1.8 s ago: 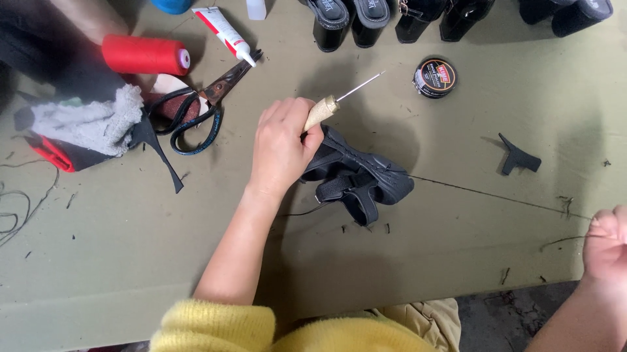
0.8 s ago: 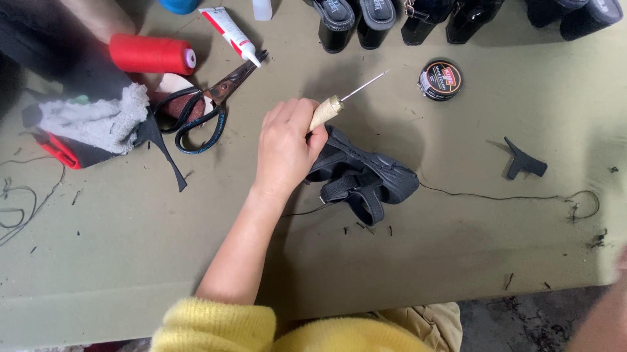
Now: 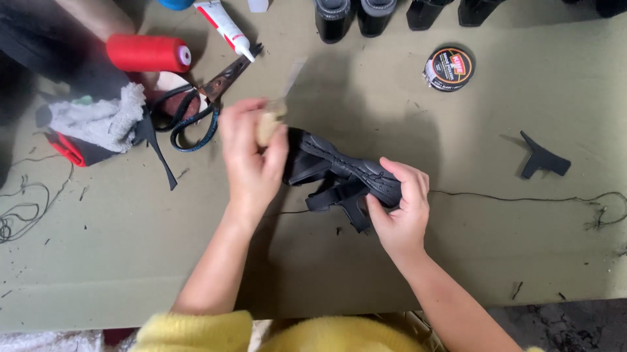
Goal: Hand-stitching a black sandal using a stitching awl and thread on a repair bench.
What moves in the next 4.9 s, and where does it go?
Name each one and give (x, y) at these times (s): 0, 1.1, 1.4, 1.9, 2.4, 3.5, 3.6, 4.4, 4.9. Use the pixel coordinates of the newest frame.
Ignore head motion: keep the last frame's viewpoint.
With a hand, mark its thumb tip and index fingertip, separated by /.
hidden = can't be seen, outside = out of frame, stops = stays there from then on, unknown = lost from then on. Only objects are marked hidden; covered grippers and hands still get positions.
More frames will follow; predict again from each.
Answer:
black sandal: (340, 174) (334, 156) (335, 154) (331, 164) (328, 163) (324, 170) (321, 173) (324, 180) (322, 181)
wooden-handled stitching awl: (274, 115) (315, 216) (302, 238) (310, 265) (336, 289) (336, 306) (311, 296) (261, 184) (266, 186)
left hand: (280, 123)/(272, 120) (307, 229)/(306, 179) (295, 248)/(305, 234) (357, 266)/(338, 272) (359, 278)/(344, 286) (349, 293)/(334, 301) (327, 286)/(324, 293) (278, 168)/(280, 150) (277, 168)/(282, 151)
right hand: (370, 191)/(384, 163) (377, 174)/(395, 145) (377, 172)/(394, 145) (378, 172)/(388, 146) (376, 171)/(390, 146) (370, 181)/(382, 156) (363, 185)/(376, 161) (376, 194)/(387, 164) (440, 199)/(440, 192)

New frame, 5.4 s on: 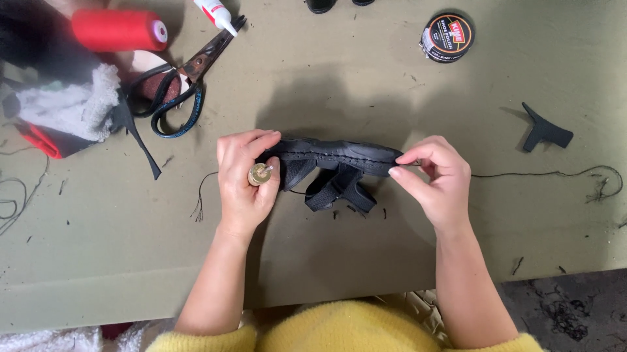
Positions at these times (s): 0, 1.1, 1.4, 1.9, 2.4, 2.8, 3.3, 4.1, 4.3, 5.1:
black stitching thread: (524, 174) (525, 174) (525, 173) (526, 173) (526, 174) (526, 174) (526, 174) (526, 173) (524, 175) (511, 116)
right hand: (389, 168)/(399, 160) (396, 167)/(407, 164) (397, 166)/(409, 164) (403, 164)/(417, 166) (412, 164)/(426, 169) (405, 164)/(421, 169) (404, 163)/(418, 166) (409, 165)/(423, 164) (432, 170)/(436, 147) (524, 119)/(554, 97)

